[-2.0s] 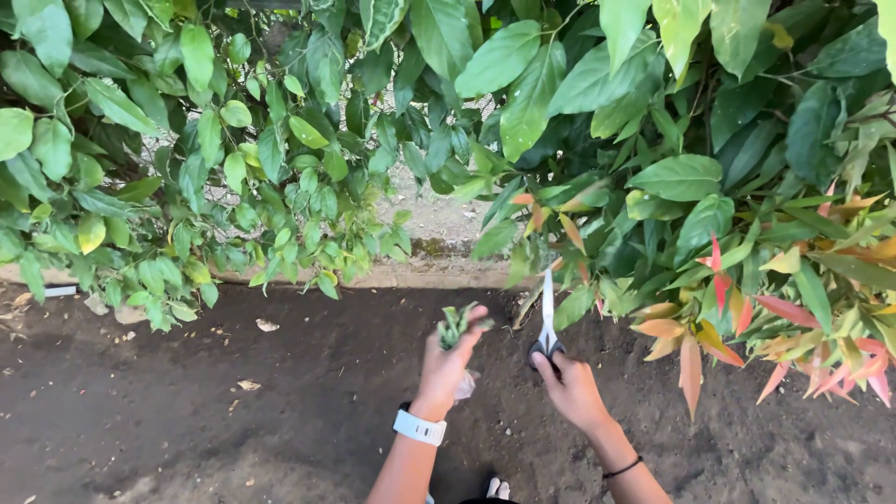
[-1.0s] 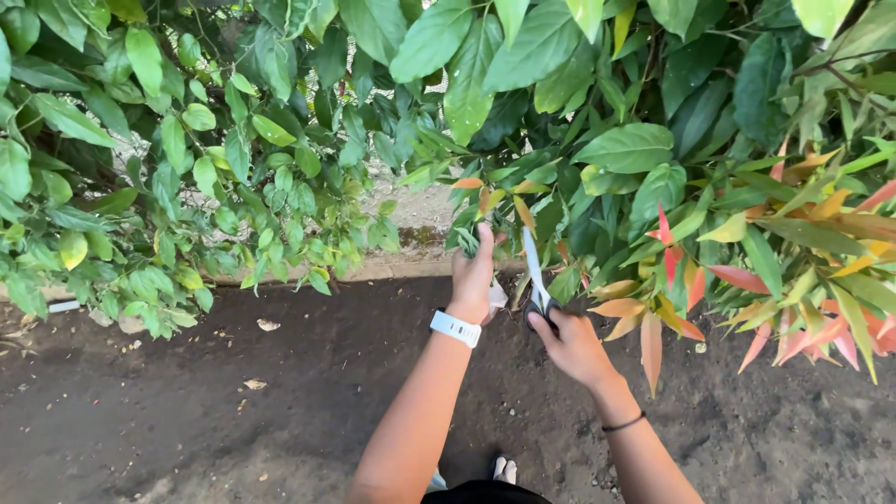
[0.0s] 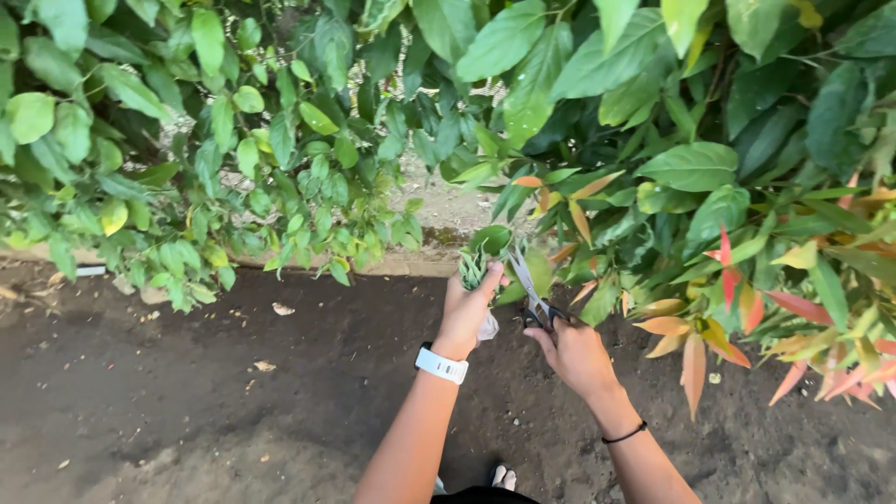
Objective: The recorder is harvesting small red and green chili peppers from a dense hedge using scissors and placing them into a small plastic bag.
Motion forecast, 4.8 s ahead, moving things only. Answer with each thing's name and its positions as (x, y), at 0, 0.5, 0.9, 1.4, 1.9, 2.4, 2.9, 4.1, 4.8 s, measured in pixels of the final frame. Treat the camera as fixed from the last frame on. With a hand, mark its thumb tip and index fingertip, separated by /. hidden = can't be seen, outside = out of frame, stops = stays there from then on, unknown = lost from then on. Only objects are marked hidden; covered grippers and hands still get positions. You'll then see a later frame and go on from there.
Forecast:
black-handled scissors: (533, 298) (557, 306) (571, 317) (577, 321) (545, 300) (538, 294) (540, 306) (570, 431) outside
bunch of green pods with small plastic bag: (473, 272) (476, 293) (505, 277) (522, 258) (492, 273) (483, 275) (487, 283) (483, 426) outside
left hand: (498, 267)/(499, 266) (496, 290)/(499, 282) (534, 265)/(530, 261) (545, 249)/(529, 244) (506, 265)/(513, 278) (502, 268)/(509, 283) (505, 277)/(512, 293) (503, 424)/(509, 437) outside
right hand: (529, 333)/(553, 331) (545, 338)/(561, 352) (559, 345)/(577, 362) (567, 349)/(585, 365) (537, 337)/(565, 335) (535, 322)/(556, 332) (539, 334)/(552, 347) (562, 447)/(538, 445) outside

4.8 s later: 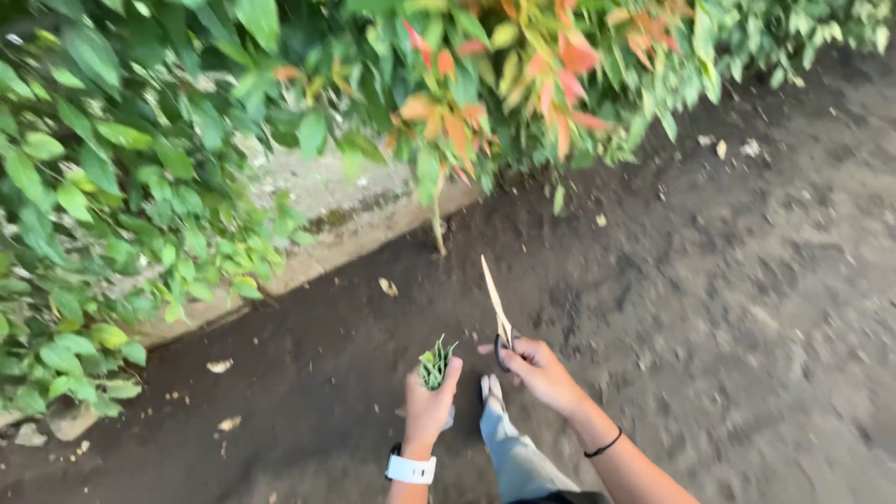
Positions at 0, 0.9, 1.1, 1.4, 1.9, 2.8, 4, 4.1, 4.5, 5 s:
black-handled scissors: (503, 328) outside outside outside outside (878, 346) (811, 331) (798, 320) (778, 255) (748, 150)
bunch of green pods with small plastic bag: (434, 367) outside outside outside outside outside (819, 314) (803, 305) (773, 235) (696, 151)
left hand: (457, 361)/(454, 375) outside outside outside outside outside (850, 325)/(828, 328) (831, 314)/(810, 318) (803, 239)/(785, 243) (713, 141)/(712, 147)
right hand: (502, 353)/(487, 360) outside outside outside outside (881, 378)/(869, 379) (793, 354)/(801, 361) (781, 344)/(778, 352) (769, 278)/(765, 290) (751, 174)/(742, 183)

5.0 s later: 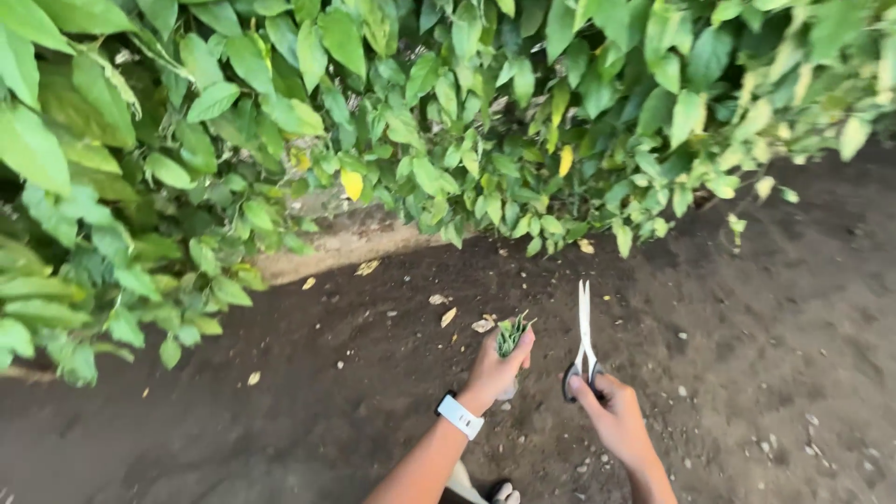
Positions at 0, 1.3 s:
black-handled scissors: (585, 349) (411, 163)
bunch of green pods with small plastic bag: (510, 337) (357, 156)
left hand: (530, 333)/(531, 337) (369, 143)/(364, 143)
right hand: (574, 383)/(570, 386) (409, 183)/(420, 195)

